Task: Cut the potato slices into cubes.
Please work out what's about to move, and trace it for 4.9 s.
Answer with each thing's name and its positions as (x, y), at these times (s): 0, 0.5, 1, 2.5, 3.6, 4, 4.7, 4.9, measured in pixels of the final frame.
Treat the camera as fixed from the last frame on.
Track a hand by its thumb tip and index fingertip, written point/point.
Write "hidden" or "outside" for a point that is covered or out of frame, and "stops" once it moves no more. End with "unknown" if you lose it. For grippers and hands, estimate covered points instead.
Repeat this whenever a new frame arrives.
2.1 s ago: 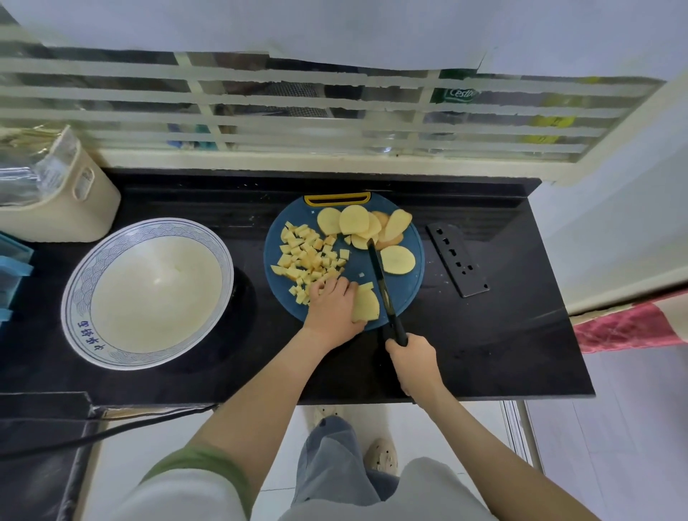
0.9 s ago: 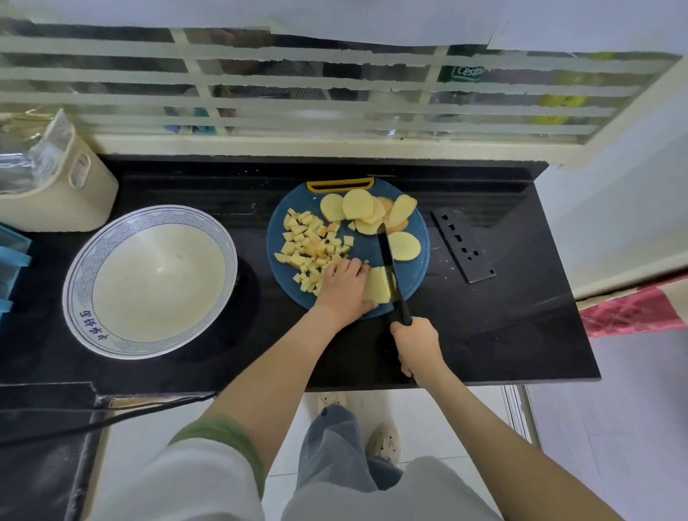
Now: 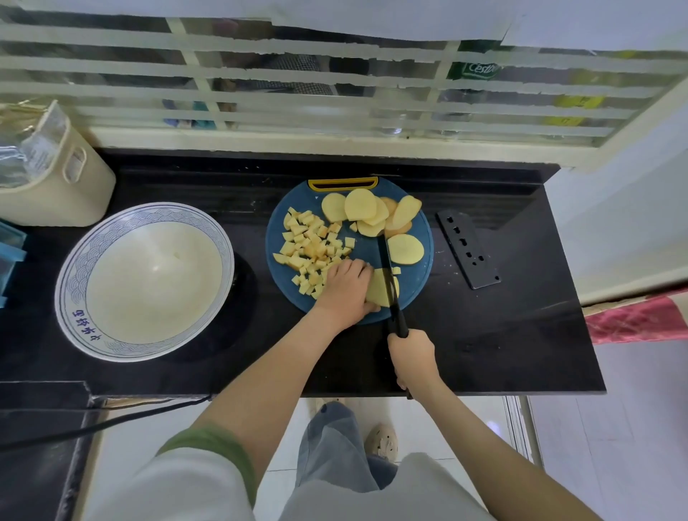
black kitchen knife: (391, 290) (390, 287) (394, 283) (386, 290) (386, 284) (379, 290) (385, 275) (396, 268)
left hand: (381, 301)/(371, 260) (381, 299)/(374, 263) (385, 300)/(372, 263) (373, 299)/(369, 268) (373, 296)/(363, 266) (368, 290)/(362, 272) (370, 280)/(358, 274) (379, 280)/(355, 270)
right hand: (392, 338)/(390, 346) (387, 338)/(387, 345) (394, 332)/(393, 340) (385, 335)/(382, 343) (385, 333)/(387, 341) (381, 338)/(382, 343) (387, 327)/(389, 333) (396, 320)/(399, 328)

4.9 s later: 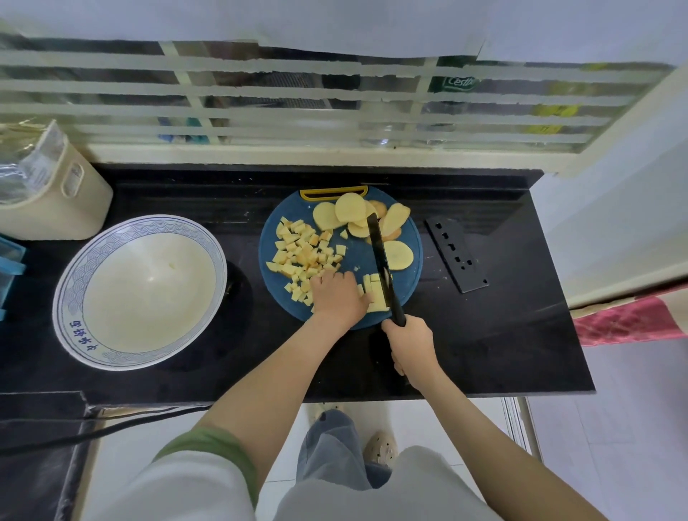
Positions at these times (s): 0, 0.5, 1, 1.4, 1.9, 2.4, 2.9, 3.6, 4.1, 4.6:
black kitchen knife: (385, 274) (397, 269) (392, 263) (381, 260) (372, 251) (377, 244) (367, 229) (344, 228) (324, 251) (381, 245)
left hand: (370, 286)/(346, 277) (367, 292)/(349, 276) (351, 290)/(353, 261) (344, 283)/(343, 271) (341, 267)/(340, 260) (332, 264)/(328, 266) (332, 251)/(332, 253) (319, 263)/(316, 262) (284, 345)/(280, 340) (331, 275)/(328, 265)
right hand: (386, 325)/(389, 333) (392, 314)/(395, 326) (389, 306)/(390, 318) (378, 301)/(380, 316) (369, 292)/(373, 307) (372, 283)/(374, 299) (361, 267)/(363, 283) (347, 263)/(350, 278) (330, 288)/(334, 304) (381, 284)/(381, 301)

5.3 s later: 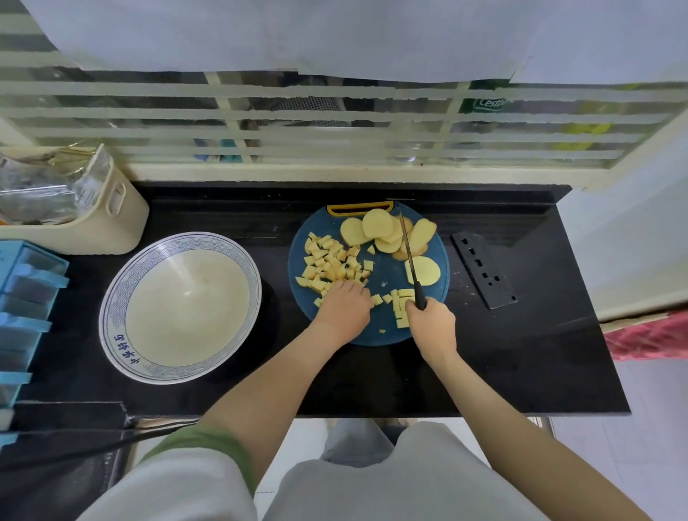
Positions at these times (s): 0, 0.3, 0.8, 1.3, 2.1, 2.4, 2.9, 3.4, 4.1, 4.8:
black kitchen knife: (411, 262) (428, 260) (440, 265) (442, 264) (422, 248) (421, 249) (414, 250) (419, 249) (405, 240) (407, 240)
left hand: (362, 306)/(357, 304) (362, 293)/(372, 278) (411, 321)/(418, 288) (405, 310)/(396, 283) (374, 262)/(369, 262) (365, 265)/(365, 260) (364, 268)/(372, 252) (380, 282)/(372, 260) (372, 271)/(377, 261) (382, 275)/(378, 256)
right hand: (410, 300)/(412, 315) (426, 300)/(427, 314) (434, 305)/(434, 319) (438, 304)/(441, 319) (420, 288)/(426, 302) (417, 288)/(419, 301) (411, 287)/(414, 302) (415, 287)/(419, 301) (403, 277)/(406, 292) (405, 276)/(406, 291)

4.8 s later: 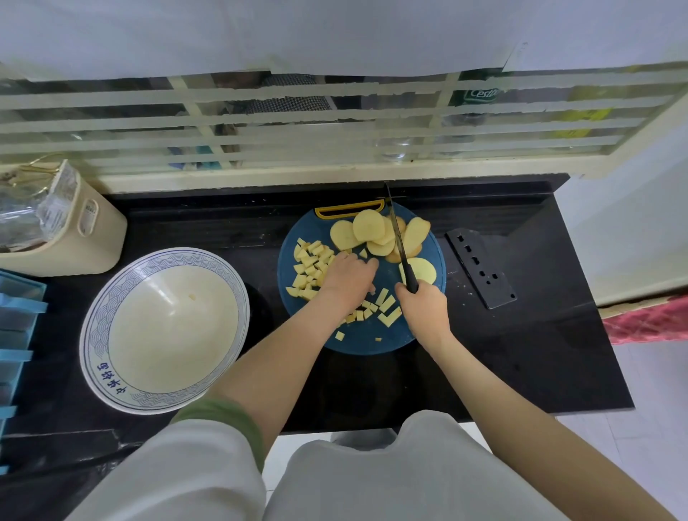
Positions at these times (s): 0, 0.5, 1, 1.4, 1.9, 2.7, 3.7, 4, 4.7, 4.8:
black kitchen knife: (400, 244) (419, 250) (426, 256) (426, 261) (421, 264) (418, 260) (465, 269) (465, 275) (420, 314) (418, 315)
oval potato slice: (419, 272) (419, 272) (419, 272) (419, 272) (419, 272) (419, 272) (423, 272) (423, 298) (406, 315) (407, 314)
left hand: (376, 280)/(370, 261) (383, 288)/(376, 275) (377, 293)/(380, 275) (373, 297)/(374, 280) (377, 291)/(377, 276) (362, 295)/(364, 277) (423, 282)/(412, 251) (422, 309)/(409, 274) (405, 321)/(393, 289) (406, 320)/(394, 290)
right hand: (399, 282)/(401, 298) (416, 290)/(422, 307) (424, 296)/(430, 312) (426, 302)/(431, 316) (420, 304)/(426, 318) (418, 302)/(423, 317) (457, 308)/(458, 323) (452, 313)/(455, 328) (420, 359)/(421, 372) (420, 362)/(420, 373)

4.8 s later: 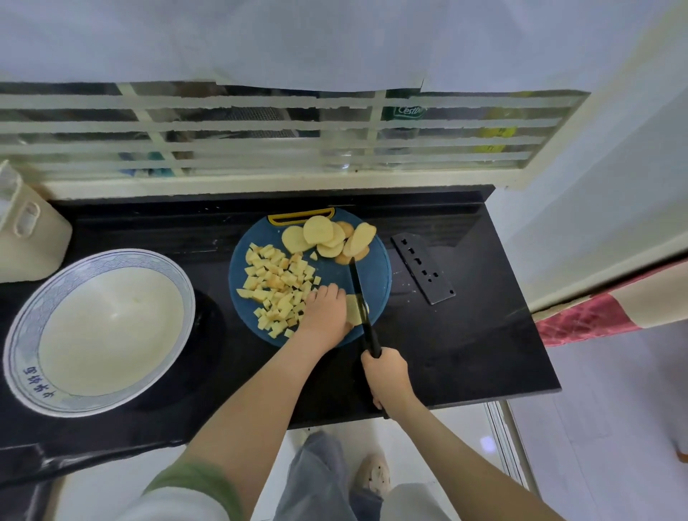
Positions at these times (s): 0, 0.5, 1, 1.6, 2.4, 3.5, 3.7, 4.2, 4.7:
black kitchen knife: (363, 309) (361, 308) (359, 311) (357, 309) (349, 306) (383, 284) (377, 281) (366, 271) (362, 288)
oval potato slice: (354, 309) (353, 310) (352, 309) (351, 310) (350, 310) (357, 308) (357, 290) (354, 288) (348, 291)
left hand: (354, 316)/(343, 288) (353, 319)/(343, 287) (347, 321)/(337, 289) (342, 317)/(329, 292) (340, 314)/(329, 295) (368, 313)/(334, 295) (355, 300)/(343, 271) (362, 300)/(346, 265) (355, 302)/(337, 270)
right hand: (366, 354)/(366, 364) (368, 354)/(366, 361) (362, 359)/(360, 365) (360, 359)/(361, 365) (351, 352)/(348, 360) (380, 334)/(381, 343) (382, 327)/(385, 337) (378, 315)/(386, 321) (366, 332)/(367, 342)

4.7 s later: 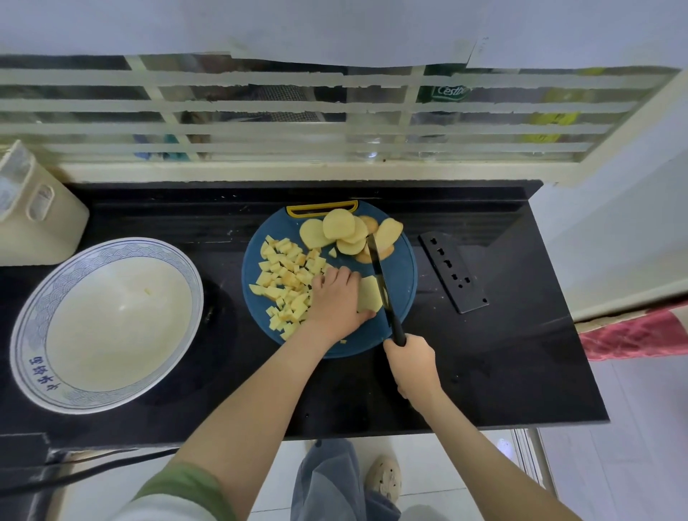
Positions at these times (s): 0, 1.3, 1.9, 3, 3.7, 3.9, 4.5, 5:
black kitchen knife: (384, 292) (373, 305) (371, 313) (361, 310) (357, 301) (354, 304) (364, 297) (366, 297)
oval potato slice: (369, 294) (359, 301) (354, 302) (356, 299) stops
left hand: (376, 306)/(358, 269) (367, 312)/(350, 275) (358, 316)/(340, 277) (342, 303)/(344, 278) (348, 306)/(337, 275) (339, 303)/(333, 278) (345, 298)/(338, 284) (355, 302)/(346, 264)
right hand: (386, 341)/(386, 352) (387, 355)/(388, 361) (380, 363)/(379, 373) (369, 363)/(368, 371) (362, 354)/(362, 360) (363, 359)/(362, 366) (366, 359)/(373, 360) (373, 349)/(371, 357)

